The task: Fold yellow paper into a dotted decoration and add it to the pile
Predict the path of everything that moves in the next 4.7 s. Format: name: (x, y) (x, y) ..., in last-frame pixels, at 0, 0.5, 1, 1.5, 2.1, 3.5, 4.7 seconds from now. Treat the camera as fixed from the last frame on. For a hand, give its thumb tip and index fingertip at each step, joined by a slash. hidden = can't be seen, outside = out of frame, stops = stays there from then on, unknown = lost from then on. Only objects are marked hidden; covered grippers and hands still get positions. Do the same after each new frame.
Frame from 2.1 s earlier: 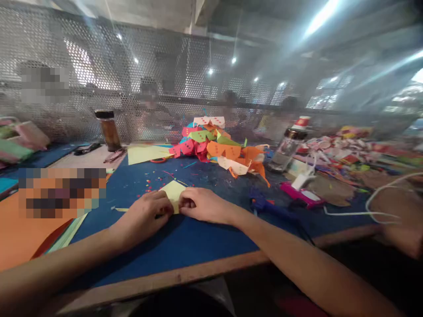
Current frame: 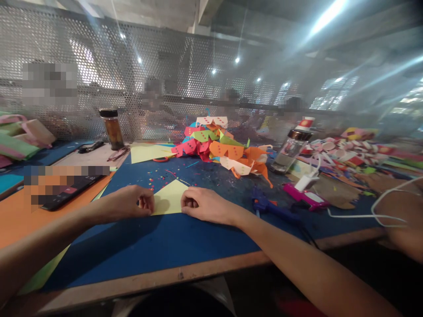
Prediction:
left hand: (148, 211)/(151, 214) (138, 211)/(140, 215) (127, 212)/(132, 216) (119, 209)/(123, 215) (156, 209)/(163, 216) (160, 210)/(165, 218) (161, 210)/(163, 216)
right hand: (185, 210)/(185, 210) (185, 210)/(185, 210) (185, 210)/(185, 210) (186, 209)/(185, 210) (177, 209)/(176, 209) (225, 204)/(224, 207) (193, 206)/(193, 209)

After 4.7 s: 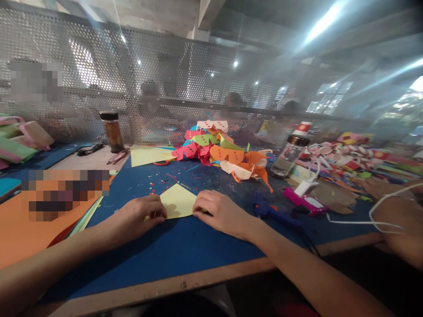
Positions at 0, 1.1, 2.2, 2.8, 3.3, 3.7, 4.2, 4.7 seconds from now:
left hand: (162, 216)/(164, 222) (150, 215)/(152, 222) (137, 213)/(140, 217) (141, 211)/(141, 216) (142, 210)/(139, 214) (142, 211)/(137, 214) (141, 212)/(145, 218) (142, 214)/(147, 219)

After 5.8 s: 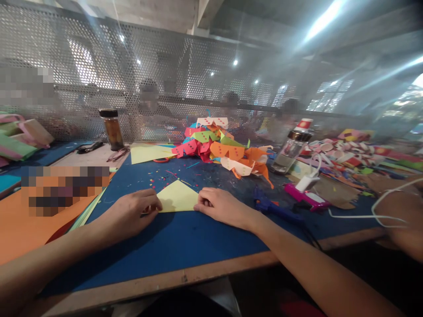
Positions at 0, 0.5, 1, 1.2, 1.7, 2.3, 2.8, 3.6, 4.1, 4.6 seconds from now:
left hand: (156, 208)/(159, 213) (163, 206)/(159, 209) (162, 206)/(159, 209) (163, 206)/(159, 209) (161, 206)/(162, 208) (163, 208)/(171, 213) stops
right hand: (195, 207)/(202, 209) (195, 207)/(202, 209) (180, 209)/(183, 209) (178, 208)/(182, 209) (178, 209)/(185, 208) (185, 206)/(189, 208) (197, 206)/(202, 208) (208, 206)/(213, 208) (210, 206)/(216, 207) (215, 207)/(217, 207)

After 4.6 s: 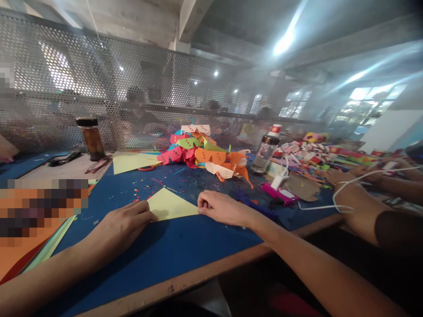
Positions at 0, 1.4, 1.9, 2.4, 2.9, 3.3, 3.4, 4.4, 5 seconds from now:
yellow paper triangle: (167, 205) (168, 206) (162, 204) (161, 203) (158, 202) (158, 202) (159, 203) (166, 205) (167, 206)
right hand: (200, 210)/(202, 210) (223, 206)/(202, 210) (172, 212)/(170, 214) (170, 215)/(170, 218) (164, 215)/(162, 217) (166, 215)/(164, 215) (168, 214)/(166, 215) (201, 209)/(199, 210) (200, 209)/(199, 210)

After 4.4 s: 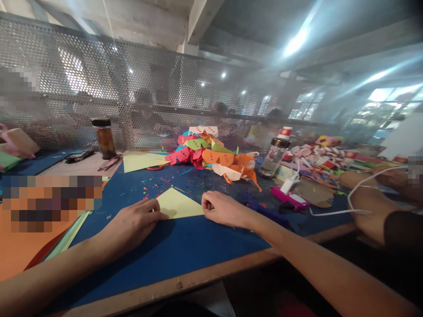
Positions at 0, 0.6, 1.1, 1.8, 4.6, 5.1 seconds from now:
yellow paper triangle: (174, 204) (175, 205) (175, 204) (175, 203) (165, 205) (168, 203)
left hand: (155, 215)/(169, 218) (157, 216)/(168, 220) (157, 216)/(168, 220) (156, 217)/(168, 220) (105, 225)/(115, 226) (155, 214)/(157, 218)
right hand: (208, 210)/(207, 211) (208, 210)/(206, 211) (215, 211)/(213, 211) (197, 203)/(193, 204) (177, 213)/(176, 215) (177, 215)/(175, 215)

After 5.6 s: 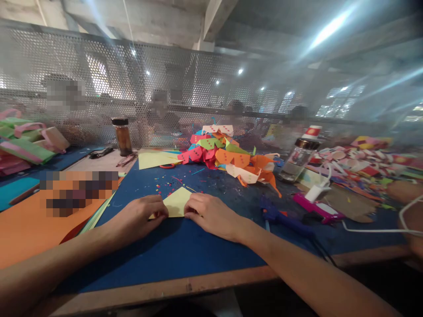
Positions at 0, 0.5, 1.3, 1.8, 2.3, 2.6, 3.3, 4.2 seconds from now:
left hand: (164, 213)/(166, 220) (163, 212)/(165, 219) (162, 212)/(159, 213) (162, 212)/(157, 213) (162, 212)/(157, 214) (162, 212)/(158, 214) (165, 211)/(166, 217) (163, 217)/(177, 217)
right hand: (185, 215)/(186, 217) (186, 219)/(187, 219) (188, 215)/(193, 215) (196, 214)/(200, 215) (205, 213)/(207, 215) (209, 212)/(212, 215) (213, 212)/(220, 212) (223, 210)/(220, 211)

